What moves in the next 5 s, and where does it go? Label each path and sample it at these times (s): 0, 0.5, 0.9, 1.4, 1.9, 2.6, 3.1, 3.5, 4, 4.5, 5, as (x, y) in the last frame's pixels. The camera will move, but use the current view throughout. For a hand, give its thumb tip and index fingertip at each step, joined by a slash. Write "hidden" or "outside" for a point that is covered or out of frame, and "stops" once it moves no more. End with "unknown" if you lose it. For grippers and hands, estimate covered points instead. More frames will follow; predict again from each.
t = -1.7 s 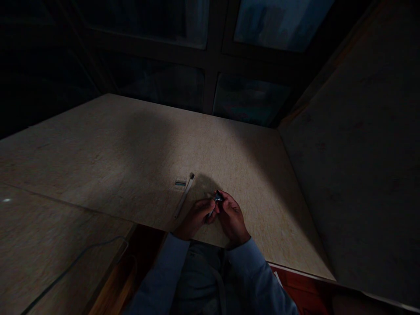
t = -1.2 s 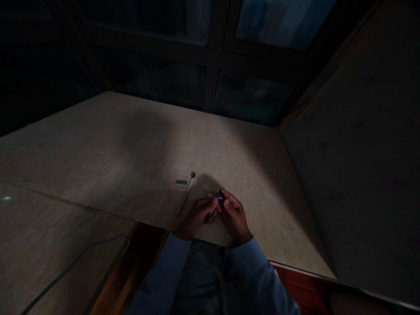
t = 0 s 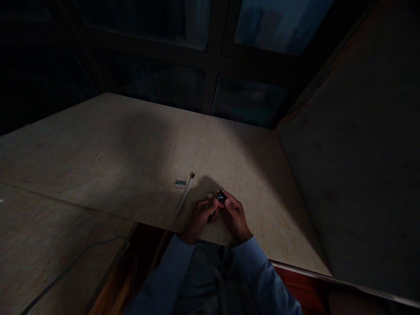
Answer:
razor handle: (214, 210) (214, 210) (215, 210) (203, 205) (155, 184) (162, 183) (160, 186) (159, 189) (162, 188) (192, 195) (246, 221)
razor blade cartridge: (221, 197) (222, 197) (222, 195) (209, 185) (160, 173) (167, 176) (167, 175) (167, 176) (167, 176) (193, 171) (248, 196)
left hand: (218, 199)/(221, 210) (218, 200)/(222, 209) (219, 198)/(222, 207) (206, 197)/(210, 199) (160, 184)/(159, 181) (163, 182)/(163, 184) (164, 186)/(160, 183) (161, 195)/(154, 188) (165, 191)/(158, 188) (192, 194)/(195, 192) (251, 217)/(244, 203)
right hand: (226, 200)/(220, 191) (227, 199)/(220, 192) (227, 198)/(221, 191) (226, 197)/(218, 192) (224, 196)/(215, 195) (223, 195)/(217, 194) (224, 196)/(218, 195) (224, 197)/(218, 195) (225, 205)/(220, 202) (231, 211)/(224, 208) (272, 219)/(262, 214)

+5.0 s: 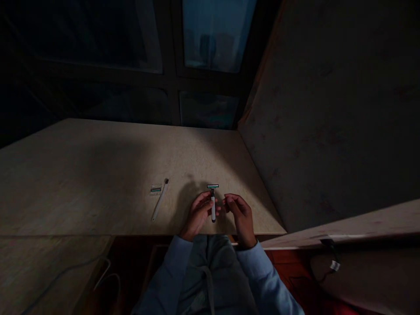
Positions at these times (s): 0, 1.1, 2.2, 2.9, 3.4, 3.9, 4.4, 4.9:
razor blade cartridge: (213, 186) (221, 193) (220, 199) (220, 200) (222, 203) (223, 205) (225, 202) (233, 197)
left hand: (215, 201)/(212, 193) (215, 196)/(215, 201) (214, 198)/(215, 208) (214, 199)/(215, 209) (217, 201)/(215, 213) (217, 202)/(217, 212) (219, 201)/(217, 213) (217, 199)/(220, 206)
right hand: (230, 198)/(225, 197) (219, 197)/(221, 192) (221, 204)/(218, 193) (220, 208)/(219, 194) (225, 210)/(222, 197) (227, 212)/(222, 198) (226, 209)/(223, 196) (232, 201)/(232, 192)

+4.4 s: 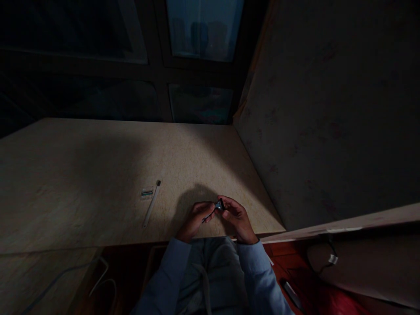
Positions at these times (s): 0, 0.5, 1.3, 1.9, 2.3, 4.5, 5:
razor handle: (210, 214) (211, 211) (245, 189) (254, 188) (253, 195) stops
razor blade cartridge: (220, 205) (230, 198) (249, 195) (256, 195) (249, 194) hidden (196, 191)
white toothbrush with dark bristles: (152, 203) (152, 203) (152, 203) (152, 203) (152, 203) hidden (210, 194)
left hand: (214, 204)/(213, 215) (212, 201)/(216, 208) (248, 191)/(247, 191) (258, 192)/(253, 192) (246, 185)/(243, 187) unknown
right hand: (222, 213)/(219, 198) (228, 203)/(228, 193) (243, 202)/(245, 191) (251, 198)/(253, 191) (245, 199)/(247, 190) unknown

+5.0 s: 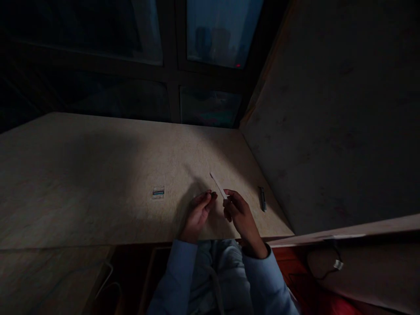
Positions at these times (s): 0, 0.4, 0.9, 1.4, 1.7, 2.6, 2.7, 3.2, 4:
white toothbrush with dark bristles: (224, 196) (225, 204) (225, 205) stops
right hand: (225, 202)/(222, 194) (228, 207)/(222, 204) (227, 207)/(221, 202) (227, 208)/(221, 202) (230, 208)/(225, 202) (226, 212)/(220, 203) (227, 210)/(223, 202) (226, 212)/(221, 203) (229, 210)/(225, 203)

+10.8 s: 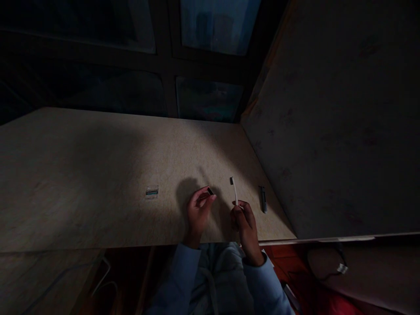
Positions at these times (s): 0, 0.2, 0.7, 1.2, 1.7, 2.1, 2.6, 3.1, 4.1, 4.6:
razor blade cartridge: (210, 191) (217, 197) (218, 200) (222, 195) (215, 199) (216, 199) (213, 194) stops
white toothbrush with dark bristles: (237, 203) (235, 202) (231, 196) (236, 193) (230, 194) (230, 194) (222, 206) (228, 207) (229, 208) (225, 210)
left hand: (215, 198)/(207, 189) (220, 205)/(211, 191) (222, 207)/(216, 194) (214, 197)/(217, 193) (211, 195)/(222, 207) (212, 196)/(219, 207) (209, 194)/(216, 193) stops
right hand: (236, 206)/(233, 205) (229, 203)/(226, 205) (222, 200)/(221, 205) (225, 196)/(224, 201) (218, 201)/(221, 207) (220, 200)/(217, 200) (222, 207)/(217, 214) (224, 209)/(220, 210) (225, 209)/(220, 210) (222, 211)/(216, 212)

